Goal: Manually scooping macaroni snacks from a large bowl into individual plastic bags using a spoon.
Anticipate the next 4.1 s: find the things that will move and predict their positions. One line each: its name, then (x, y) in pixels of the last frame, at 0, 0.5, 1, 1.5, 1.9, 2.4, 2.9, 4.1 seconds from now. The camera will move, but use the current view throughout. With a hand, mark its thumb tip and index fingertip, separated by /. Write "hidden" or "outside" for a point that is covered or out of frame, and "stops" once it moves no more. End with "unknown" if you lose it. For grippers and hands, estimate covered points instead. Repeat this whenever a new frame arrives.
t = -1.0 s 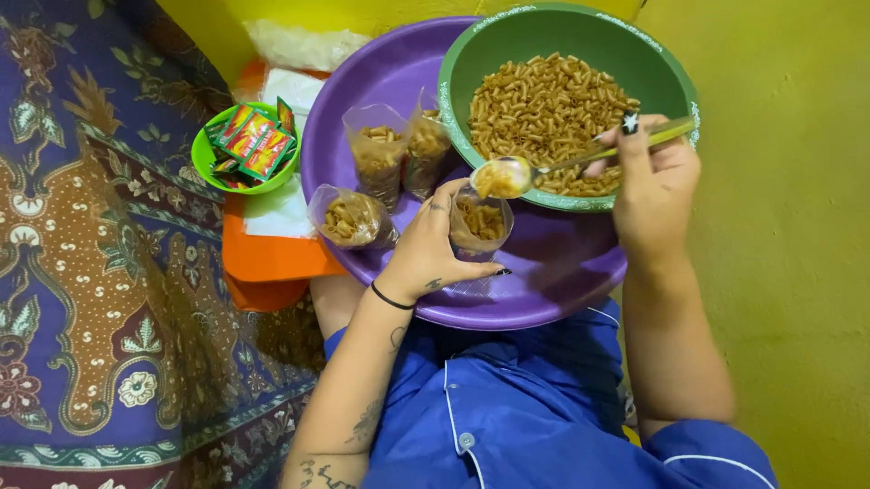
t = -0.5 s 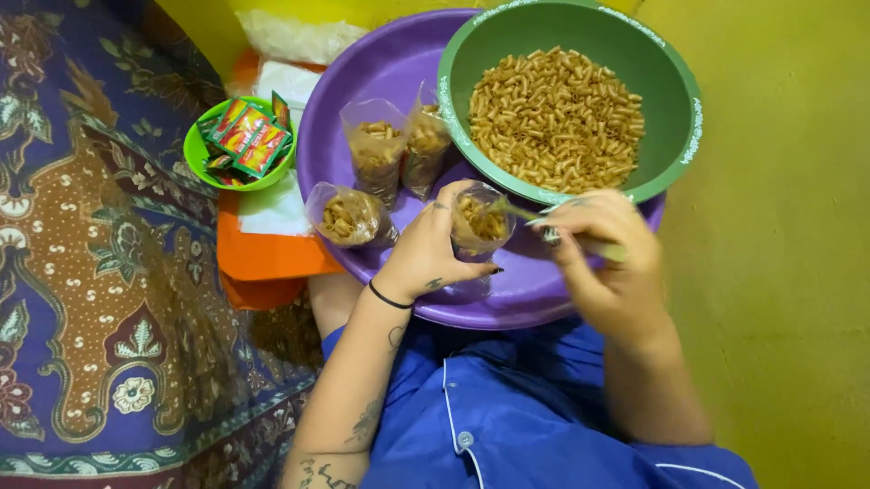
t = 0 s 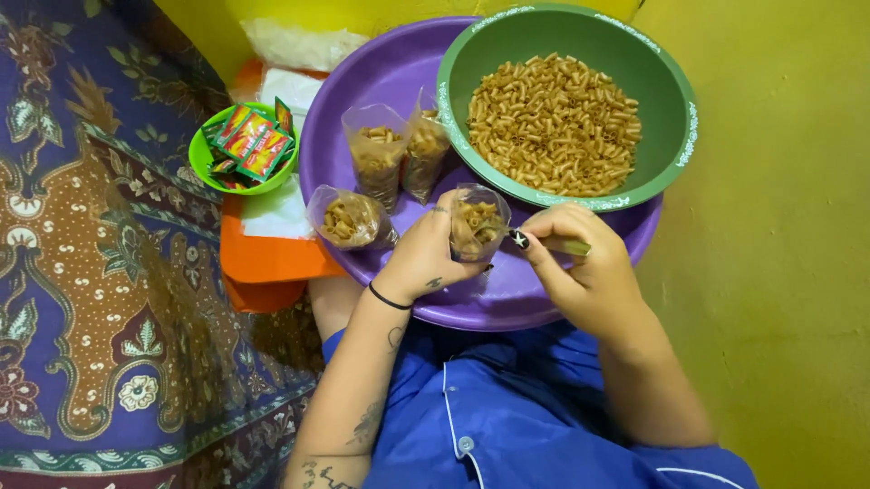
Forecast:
metal spoon: (530, 238) (532, 234) (532, 216) (529, 227) (529, 228) (540, 227) (548, 214) (548, 215)
left hand: (495, 269)/(472, 191) (489, 266)/(472, 189) (484, 259)/(469, 206) (485, 261)/(475, 215) (492, 274)/(482, 213) (482, 278)/(482, 212) (487, 275)/(478, 203) (496, 274)/(481, 209)
right hand: (522, 233)/(523, 242) (522, 231)/(521, 238) (523, 216)/(518, 224) (514, 223)/(518, 235) (512, 226)/(514, 239) (519, 226)/(523, 235) (533, 209)/(531, 222) (530, 208)/(525, 218)

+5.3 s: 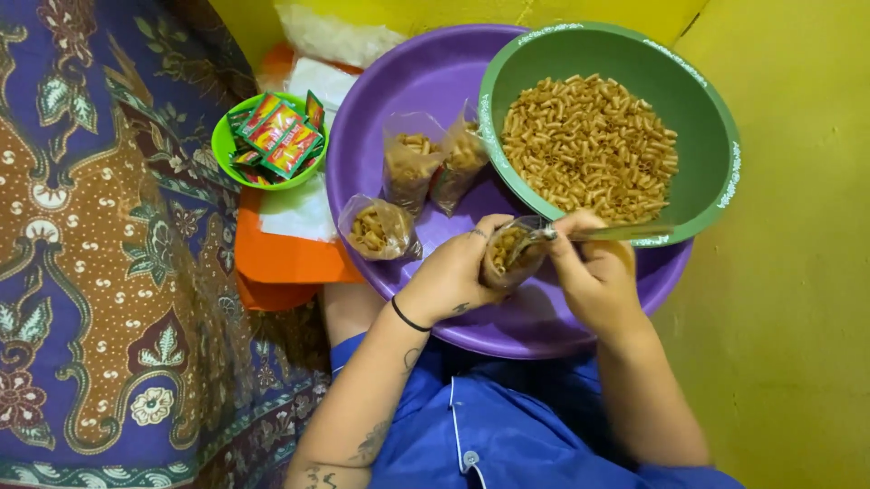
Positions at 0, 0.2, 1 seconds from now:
metal spoon: (585, 236) (595, 243) (597, 256)

